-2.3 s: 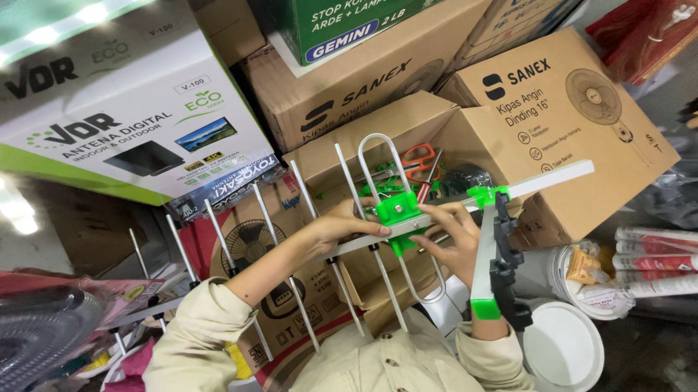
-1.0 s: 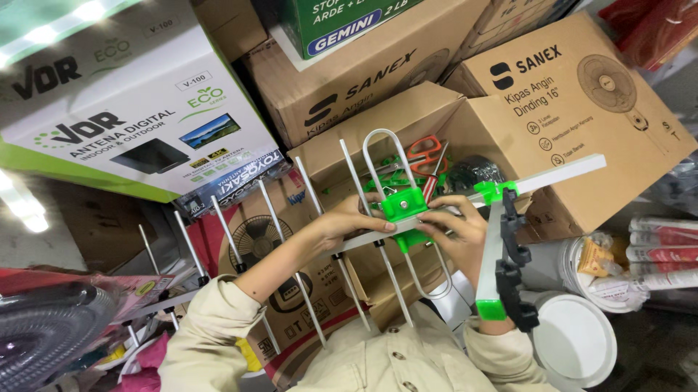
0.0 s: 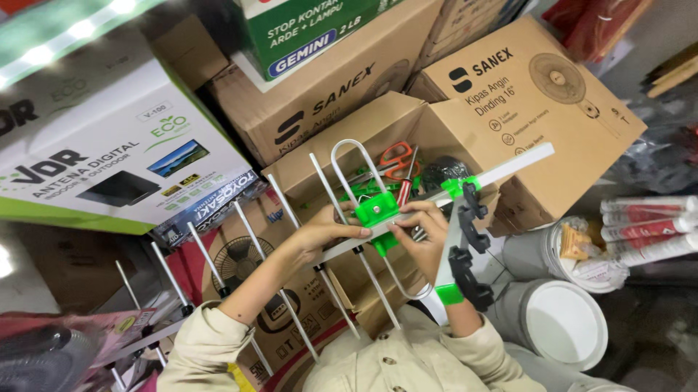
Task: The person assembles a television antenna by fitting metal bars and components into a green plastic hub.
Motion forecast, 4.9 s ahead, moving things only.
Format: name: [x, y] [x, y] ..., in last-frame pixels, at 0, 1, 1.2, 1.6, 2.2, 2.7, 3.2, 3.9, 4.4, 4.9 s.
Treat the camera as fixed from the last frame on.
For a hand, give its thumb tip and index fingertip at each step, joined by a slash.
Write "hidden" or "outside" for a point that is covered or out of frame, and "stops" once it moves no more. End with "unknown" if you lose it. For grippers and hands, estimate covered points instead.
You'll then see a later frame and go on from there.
right hand: [392, 226]/[401, 223] [400, 231]/[399, 219] [400, 236]/[411, 217] [403, 230]/[403, 215] [407, 232]/[401, 214] [396, 237]/[405, 231] [398, 238]/[400, 221] [400, 238]/[398, 224] [392, 239]/[404, 230] [398, 241]/[414, 234]

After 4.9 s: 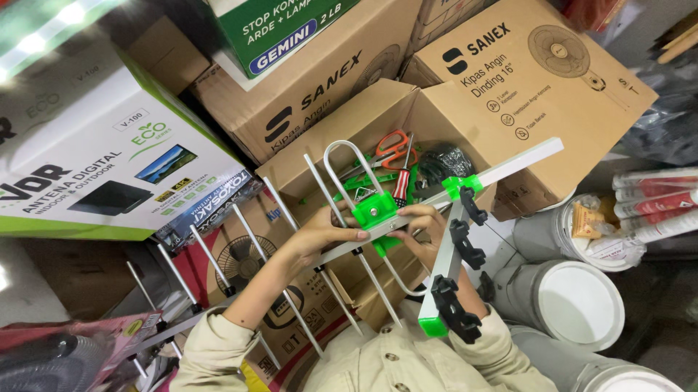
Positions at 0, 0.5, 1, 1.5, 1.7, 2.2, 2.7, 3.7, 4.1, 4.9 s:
left hand: [365, 238]/[366, 209] [365, 237]/[367, 208] [365, 238]/[368, 208] [362, 237]/[362, 204] [360, 238]/[362, 205] [360, 239]/[361, 203] [360, 240]/[361, 206] [359, 240]/[361, 205] [360, 239]/[358, 205] [364, 241]/[299, 174]
right hand: [393, 234]/[408, 226] [394, 235]/[399, 217] [393, 234]/[394, 223] [388, 230]/[400, 223] [391, 239]/[388, 222] [390, 235]/[388, 223] [395, 238]/[389, 227] [408, 248]/[394, 213] [388, 232]/[391, 205] [404, 232]/[401, 209]

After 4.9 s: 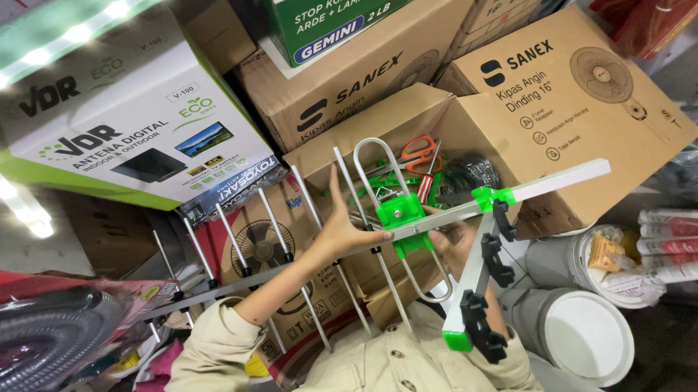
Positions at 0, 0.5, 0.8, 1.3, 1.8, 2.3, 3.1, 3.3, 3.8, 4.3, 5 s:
left hand: [389, 236]/[333, 163] [418, 244]/[412, 226] [419, 241]/[409, 228] [417, 254]/[416, 228] [414, 261]/[415, 227] [415, 245]/[406, 218] [410, 240]/[407, 227] [401, 238]/[410, 224] [407, 237]/[408, 225] [407, 241]/[409, 229] [399, 241]/[410, 226]

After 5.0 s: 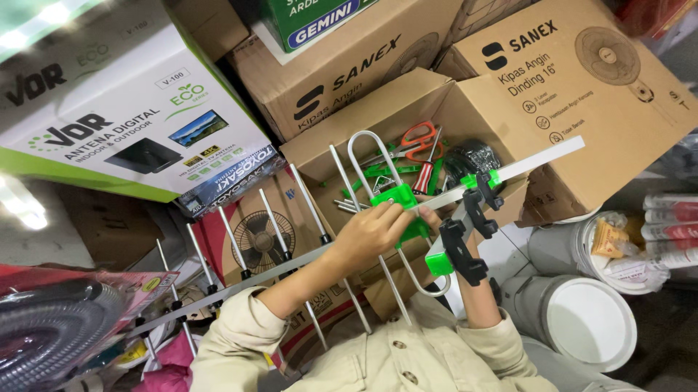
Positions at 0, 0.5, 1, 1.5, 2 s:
left hand: [396, 228]/[407, 212] [408, 226]/[401, 207] [392, 228]/[405, 210] [406, 221]/[394, 203] [404, 217]/[403, 197]

